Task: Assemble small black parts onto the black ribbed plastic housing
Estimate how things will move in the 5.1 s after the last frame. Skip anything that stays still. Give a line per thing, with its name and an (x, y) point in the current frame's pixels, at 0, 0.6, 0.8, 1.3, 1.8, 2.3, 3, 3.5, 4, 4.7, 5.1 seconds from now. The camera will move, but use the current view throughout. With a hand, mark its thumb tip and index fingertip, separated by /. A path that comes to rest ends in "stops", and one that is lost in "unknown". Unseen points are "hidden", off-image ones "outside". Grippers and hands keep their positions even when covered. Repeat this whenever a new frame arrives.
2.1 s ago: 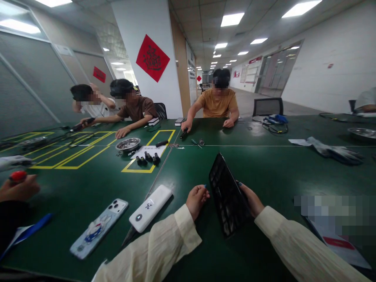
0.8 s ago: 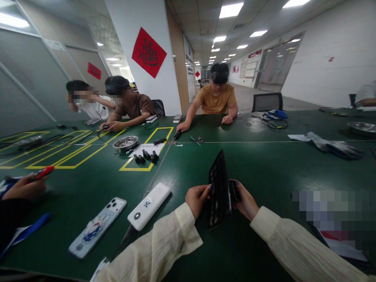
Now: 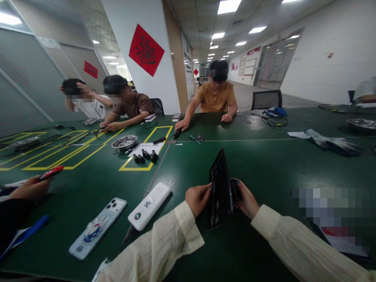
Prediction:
black ribbed plastic housing: (221, 190) (219, 190) (218, 191) (219, 198) (219, 198) (219, 199) (217, 195) (217, 196) (219, 197) stops
left hand: (210, 190)/(214, 185) (210, 191)/(211, 189) (209, 190)/(210, 190) (212, 193)/(210, 201) stops

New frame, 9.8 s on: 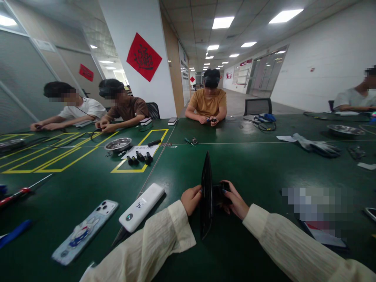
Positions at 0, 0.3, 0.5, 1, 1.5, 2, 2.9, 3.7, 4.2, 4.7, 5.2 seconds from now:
left hand: (202, 191)/(204, 196) (202, 189)/(204, 196) (202, 187)/(202, 198) (201, 187)/(198, 202) (202, 188)/(201, 201) stops

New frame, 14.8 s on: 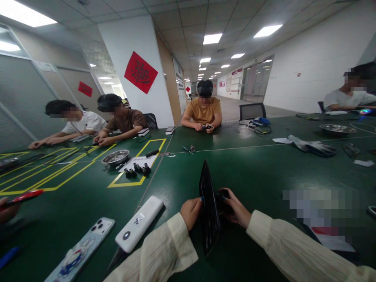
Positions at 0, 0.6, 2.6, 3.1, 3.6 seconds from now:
black ribbed plastic housing: (210, 208) (210, 207) (200, 202) stops
right hand: (222, 197)/(220, 191) (222, 196)/(220, 192) (212, 200)/(219, 178) (210, 194)/(216, 178) (211, 194)/(216, 178)

